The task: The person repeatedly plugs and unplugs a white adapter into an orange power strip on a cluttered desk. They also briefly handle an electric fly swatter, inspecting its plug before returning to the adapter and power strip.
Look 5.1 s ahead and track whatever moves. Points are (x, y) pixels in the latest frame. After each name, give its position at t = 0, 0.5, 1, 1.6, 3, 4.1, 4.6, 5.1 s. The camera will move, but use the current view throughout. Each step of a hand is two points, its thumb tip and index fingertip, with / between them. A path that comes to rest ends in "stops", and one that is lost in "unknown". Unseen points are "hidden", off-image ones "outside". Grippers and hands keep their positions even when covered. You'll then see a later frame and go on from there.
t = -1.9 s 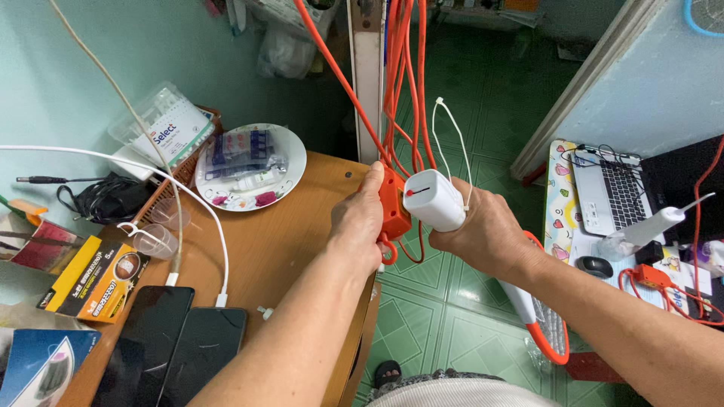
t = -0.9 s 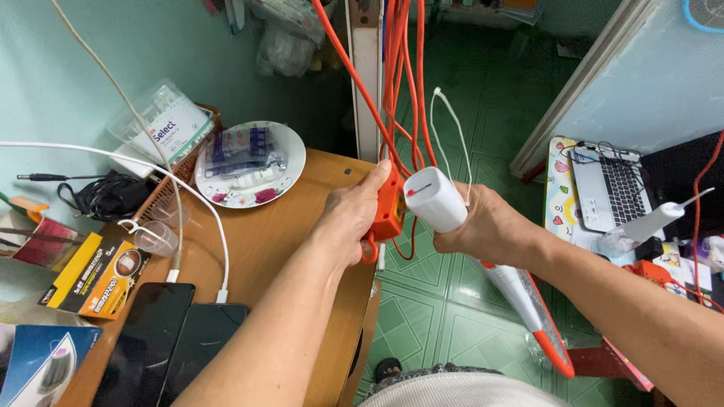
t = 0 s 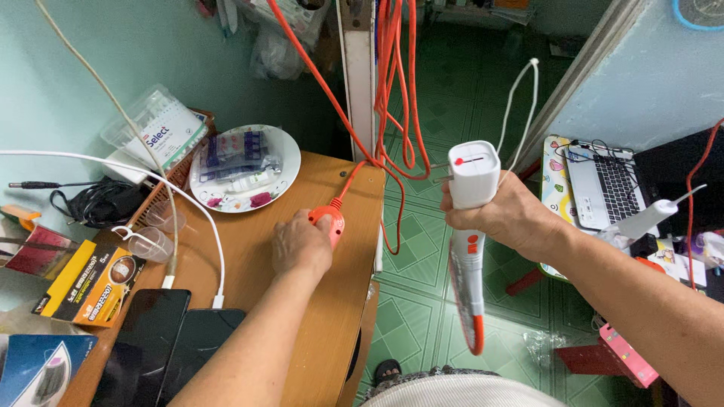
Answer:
white and orange electric fly swatter: (468, 254) (454, 247) (461, 248) (464, 246) (482, 262) (511, 282) (507, 280) (516, 284)
left hand: (327, 216)/(307, 211) (433, 141)/(446, 151) (466, 141)/(491, 168) (482, 157)/(490, 146) (472, 172)/(493, 178) (468, 214)/(479, 194) (480, 202)/(504, 167) (485, 214)/(498, 178)
right hand: (448, 221)/(449, 210) (458, 217)/(455, 189) (463, 215)/(452, 186) (468, 206)/(458, 176) (475, 247)/(449, 217) (484, 277)/(450, 238) (494, 275)/(463, 246) (506, 285)/(468, 260)

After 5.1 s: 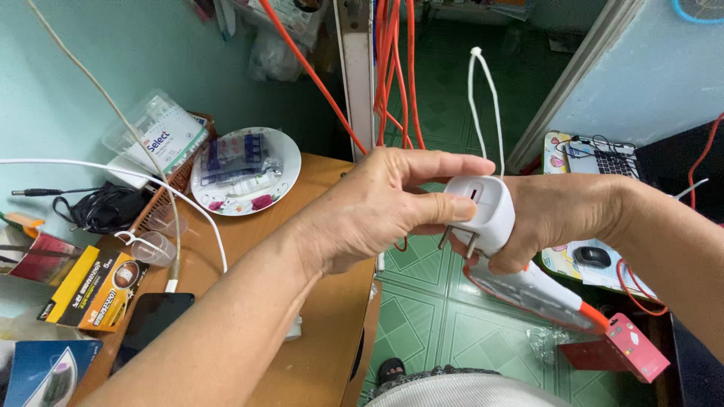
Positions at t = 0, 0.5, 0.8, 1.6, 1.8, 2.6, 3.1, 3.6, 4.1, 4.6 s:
white and orange electric fly swatter: (509, 277) (463, 257) (455, 258) (443, 295) (441, 296) (408, 241) (402, 249) (454, 280) (436, 261) (419, 257)
left hand: (475, 208)/(489, 172) (518, 207)/(496, 180) (497, 181)/(481, 164) (506, 197)/(492, 172) (507, 197)/(492, 174) (520, 203)/(508, 172) (509, 213)/(495, 182) (510, 202)/(497, 177) (503, 182)/(491, 146) (494, 180)/(489, 143)
right hand: (500, 278)/(462, 254) (455, 233)/(428, 205) (486, 216)/(448, 176) (477, 172)/(470, 177) (478, 172)/(468, 176) (504, 172)/(503, 162) (499, 167)/(493, 164) (581, 85)/(559, 85) (540, 68)/(559, 25) (475, 73)/(468, 68)

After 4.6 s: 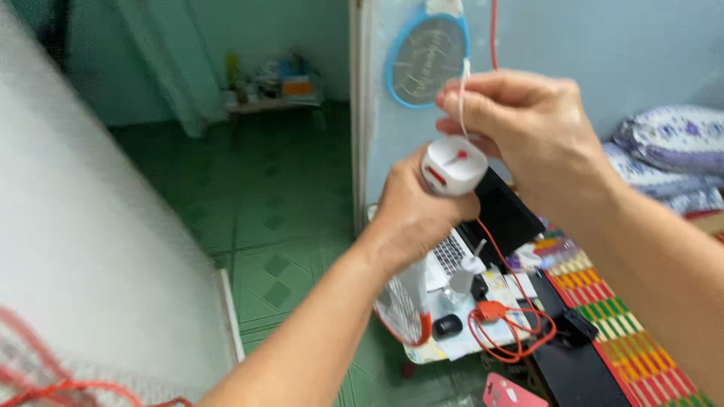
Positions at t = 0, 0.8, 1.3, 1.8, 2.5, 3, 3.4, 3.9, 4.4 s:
white and orange electric fly swatter: (407, 283) (407, 252) (424, 234) (405, 234) (372, 146) (372, 146) (372, 146) hidden hidden
left hand: (480, 203)/(473, 165) (434, 140)/(409, 109) (434, 86)/(399, 64) (411, 97)/(371, 77) (377, 180)/(347, 161) (381, 202)/(371, 197) (382, 213)/(376, 207) (346, 241)/(330, 219) (357, 249)/(335, 234)
right hand: (457, 99)/(450, 93) (408, 21)/(399, 22) outside/(397, 13) unknown

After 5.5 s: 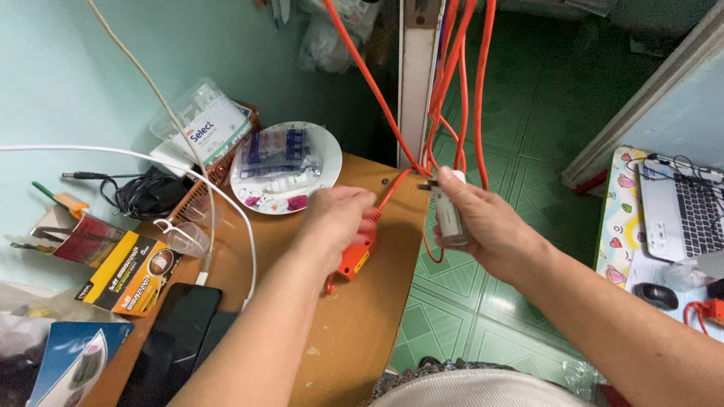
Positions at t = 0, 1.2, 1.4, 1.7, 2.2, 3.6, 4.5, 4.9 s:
orange power strip: (358, 249) (369, 214) (365, 212) (362, 205) (365, 210) (339, 235) (385, 248) (379, 247)
white plug-in adapter: (449, 210) (422, 210) (418, 205) (410, 198) (410, 203) (363, 256) (425, 262) (417, 262)
left hand: (376, 199)/(369, 200) (362, 176)/(378, 191) (362, 174)/(376, 187) (364, 167)/(375, 181) (369, 171)/(379, 186) (336, 218)/(331, 211) (379, 263)/(372, 226) (371, 253)/(363, 222)
right hand: (442, 173)/(430, 194) (408, 221)/(403, 193) (404, 217)/(401, 194) (396, 212)/(399, 197) (391, 215)/(394, 207) (352, 265)/(352, 232) (418, 284)/(417, 259) (418, 289)/(410, 255)

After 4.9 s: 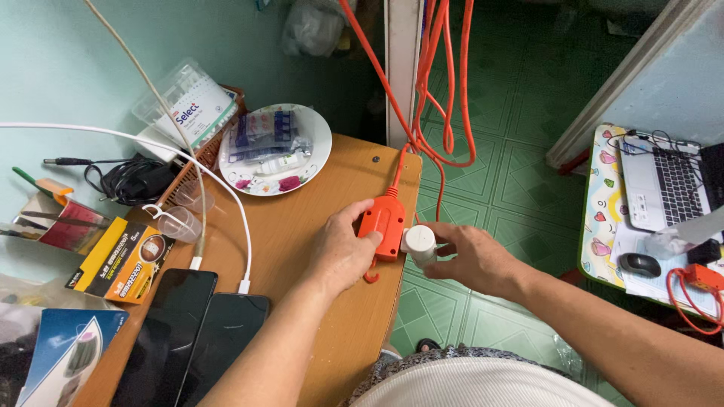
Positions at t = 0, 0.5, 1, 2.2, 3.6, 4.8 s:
orange power strip: (384, 227) (383, 225) (383, 225) (384, 220) (376, 204) (376, 202)
white plug-in adapter: (421, 244) (421, 242) (421, 242) (418, 228) (415, 210) (419, 209)
left hand: (376, 233)/(368, 202) (287, 173)/(333, 162) (301, 184)/(351, 177) (389, 251)/(360, 192) (377, 181)/(385, 195) (375, 179)/(384, 193)
right hand: (422, 271)/(415, 236) (525, 203)/(469, 213) (515, 197)/(460, 207) (406, 248)/(412, 227) (395, 218)/(399, 213) (397, 215)/(399, 211)

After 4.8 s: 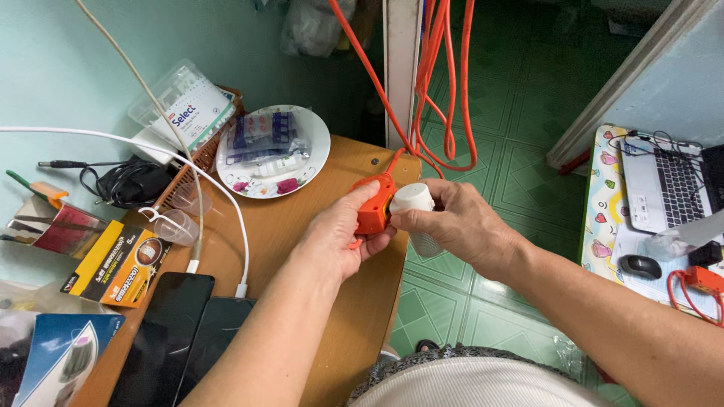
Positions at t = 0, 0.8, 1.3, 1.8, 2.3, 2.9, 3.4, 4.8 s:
orange power strip: (373, 205) (374, 204) (375, 204) (360, 208) (344, 212) (342, 216) (342, 216) (373, 212)
white plug-in adapter: (416, 211) (418, 213) (419, 215) (424, 218) (445, 233) (462, 244) (469, 247) (436, 222)
left hand: (372, 181)/(382, 195) (373, 180)/(382, 195) (374, 183)/(382, 198) (363, 188)/(371, 203) (346, 210)/(337, 211) (337, 199)/(295, 177) (300, 210)/(286, 198) (378, 194)/(377, 208)
right hand: (394, 218)/(396, 213) (396, 218)/(396, 209) (396, 221)/(397, 214) (405, 229)/(414, 224) (446, 211)/(432, 212) (464, 222)/(451, 223) (471, 223)/(465, 226) (426, 218)/(418, 204)

